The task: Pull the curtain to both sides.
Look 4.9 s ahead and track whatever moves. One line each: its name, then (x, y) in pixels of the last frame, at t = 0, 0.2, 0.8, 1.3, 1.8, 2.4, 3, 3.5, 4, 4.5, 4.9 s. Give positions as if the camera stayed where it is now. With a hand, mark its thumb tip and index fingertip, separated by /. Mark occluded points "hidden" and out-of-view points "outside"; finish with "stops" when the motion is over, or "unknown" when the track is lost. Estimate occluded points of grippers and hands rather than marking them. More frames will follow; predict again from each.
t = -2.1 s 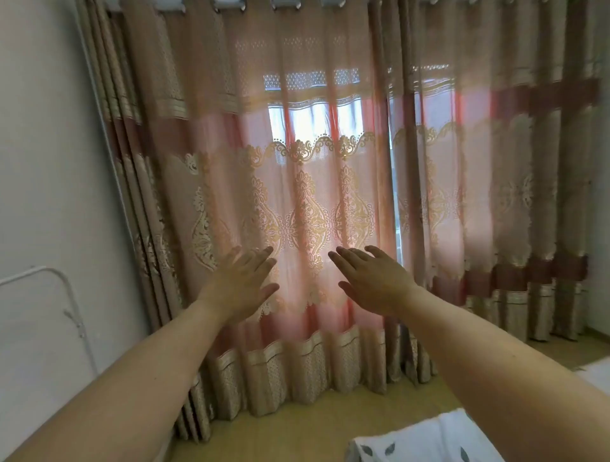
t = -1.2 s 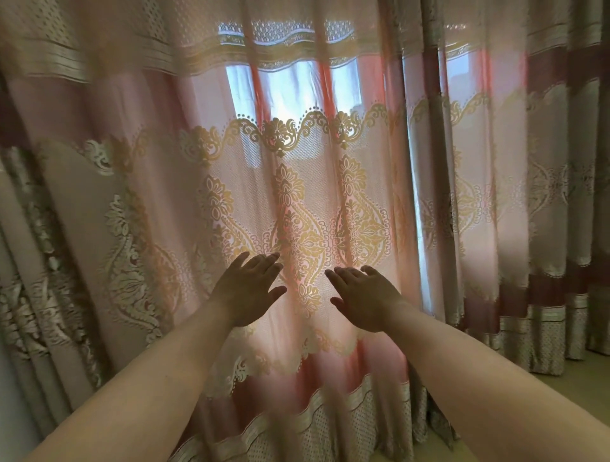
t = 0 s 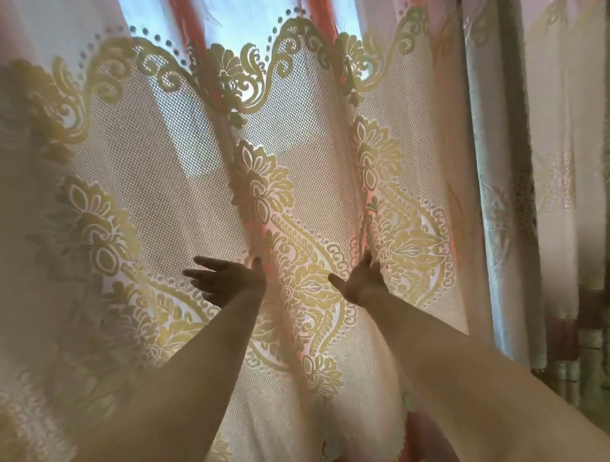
pink and beige patterned curtain: (257, 238) (259, 238) (243, 245) (207, 241) (188, 246) (168, 248) (141, 256) (150, 255) (151, 256) (145, 260) (152, 258)
left hand: (257, 256)/(193, 261) (250, 255)/(189, 259) (258, 230)/(212, 239) (200, 261)/(198, 259) (210, 259)/(210, 266) (179, 247)/(178, 260) (155, 269)/(159, 272) (167, 260)/(146, 264) (158, 264)/(152, 260) (171, 269)/(161, 259) (160, 271)/(154, 259)
right hand: (329, 275)/(371, 250) (317, 265)/(368, 248) (248, 281)/(249, 285) (249, 279)/(267, 279) (271, 245)/(284, 257) (257, 253)/(290, 265) (206, 250)/(226, 259) (189, 279)/(174, 294) (167, 309)/(165, 317) (235, 256)/(248, 263) (187, 291)/(180, 295)

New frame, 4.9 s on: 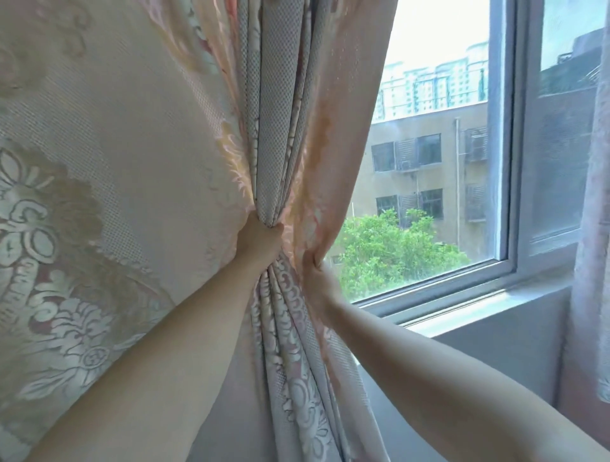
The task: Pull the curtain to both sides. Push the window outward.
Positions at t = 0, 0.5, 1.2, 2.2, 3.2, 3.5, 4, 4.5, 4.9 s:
pink and beige patterned curtain: (270, 210) (276, 207) (163, 221) outside outside outside outside hidden hidden
left hand: (278, 223)/(268, 212) (307, 224)/(291, 225) (197, 227)/(192, 229) outside outside outside outside (362, 216)/(349, 233) (547, 175)/(527, 183)
right hand: (308, 247)/(295, 251) (278, 260)/(280, 265) (165, 314)/(195, 291) outside outside outside (45, 394)/(47, 368) (332, 265)/(337, 277) (516, 232)/(525, 234)

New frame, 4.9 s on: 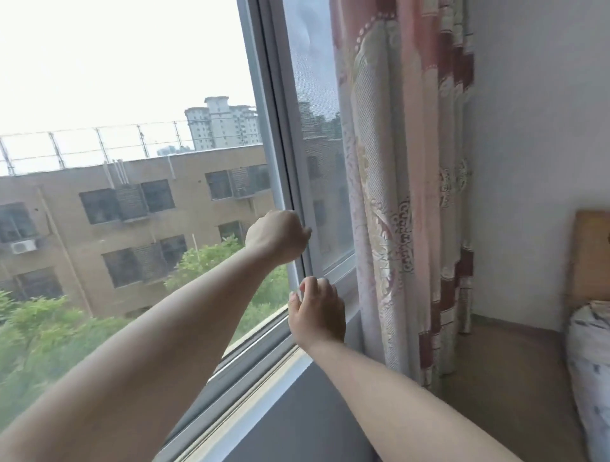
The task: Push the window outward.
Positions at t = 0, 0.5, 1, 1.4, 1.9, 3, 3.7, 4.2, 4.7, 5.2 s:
pink and beige patterned curtain: (410, 200) (380, 199) (402, 189) (432, 167) (443, 164) (468, 152) (471, 149) (470, 153) stops
left hand: (308, 226)/(293, 235) (387, 182)/(344, 166) (418, 170)/(379, 161) (430, 149)/(408, 142) (440, 146)/(422, 139) (466, 140)/(452, 135) (469, 138)/(458, 134) (469, 145)/(459, 141) (469, 150)/(456, 147) (465, 156)/(449, 159)
right hand: (293, 294)/(303, 294) (377, 227)/(418, 219) (387, 212)/(429, 202) (413, 192)/(444, 180) (428, 183)/(452, 174) (457, 169)/(474, 162) (462, 165)/(472, 165) (462, 169)/(473, 167) (473, 176)/(473, 175) (462, 175)/(462, 179)

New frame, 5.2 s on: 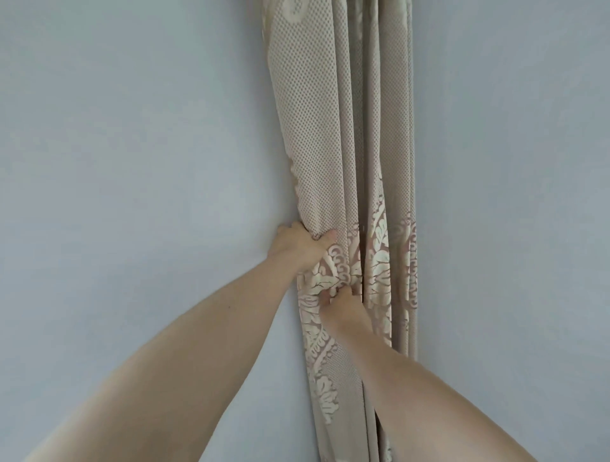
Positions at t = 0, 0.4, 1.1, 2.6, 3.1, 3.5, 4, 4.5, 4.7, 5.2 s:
pink and beige patterned curtain: (355, 229) (328, 267) (142, 423) stops
left hand: (337, 229)/(305, 226) (274, 266)/(251, 251) outside outside unknown
right hand: (329, 289)/(340, 294) (270, 322)/(274, 331) outside outside unknown

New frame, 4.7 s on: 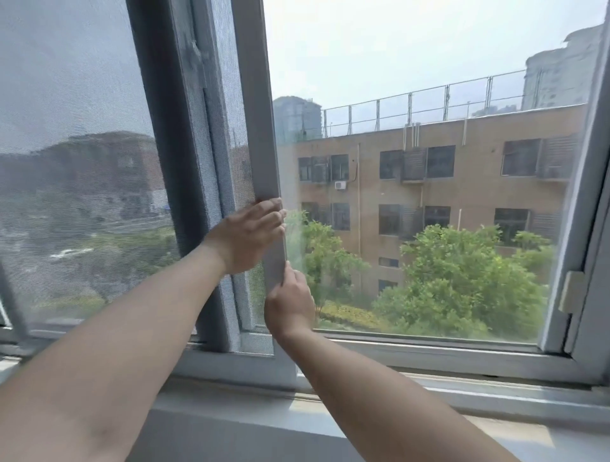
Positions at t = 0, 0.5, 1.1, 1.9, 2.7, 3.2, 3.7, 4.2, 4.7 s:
gray-framed mesh window screen: (119, 167) (77, 163) (73, 162) (89, 168) hidden hidden hidden hidden hidden
sliding glass window sash: (400, 162) (400, 162) (400, 162) (400, 162) (400, 162) (452, 157) (455, 151) stops
left hand: (263, 235)/(279, 224) (208, 236)/(219, 227) (182, 229)/(199, 217) (208, 233)/(212, 231) (491, 244)/(490, 239) outside/(606, 232) outside outside/(606, 226) outside
right hand: (283, 283)/(287, 259) (228, 285)/(231, 262) (204, 282)/(209, 252) (247, 275)/(243, 260) (511, 276)/(515, 269) (608, 259)/(586, 266) (606, 252)/(591, 256) outside/(598, 270) outside/(609, 270)

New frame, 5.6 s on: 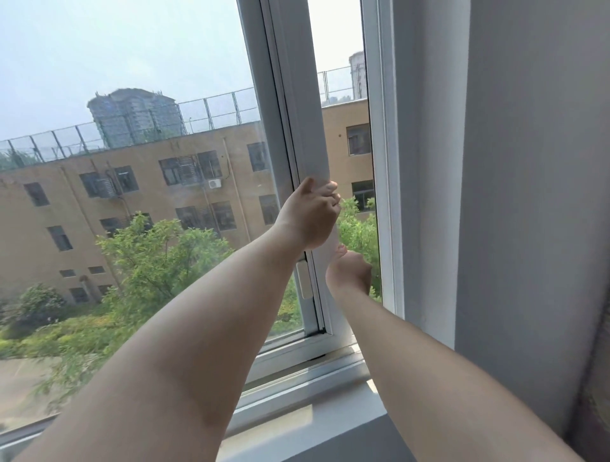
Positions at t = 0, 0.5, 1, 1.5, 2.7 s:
sliding glass window sash: (148, 176) (80, 193) (18, 205) outside outside
left hand: (323, 213)/(330, 205) (265, 224)/(276, 214) (194, 240)/(207, 231) (117, 261)/(135, 258) outside
right hand: (350, 246)/(344, 264) (296, 257)/(293, 273) (230, 273)/(228, 292) (163, 294)/(162, 313) (13, 354)/(6, 351)

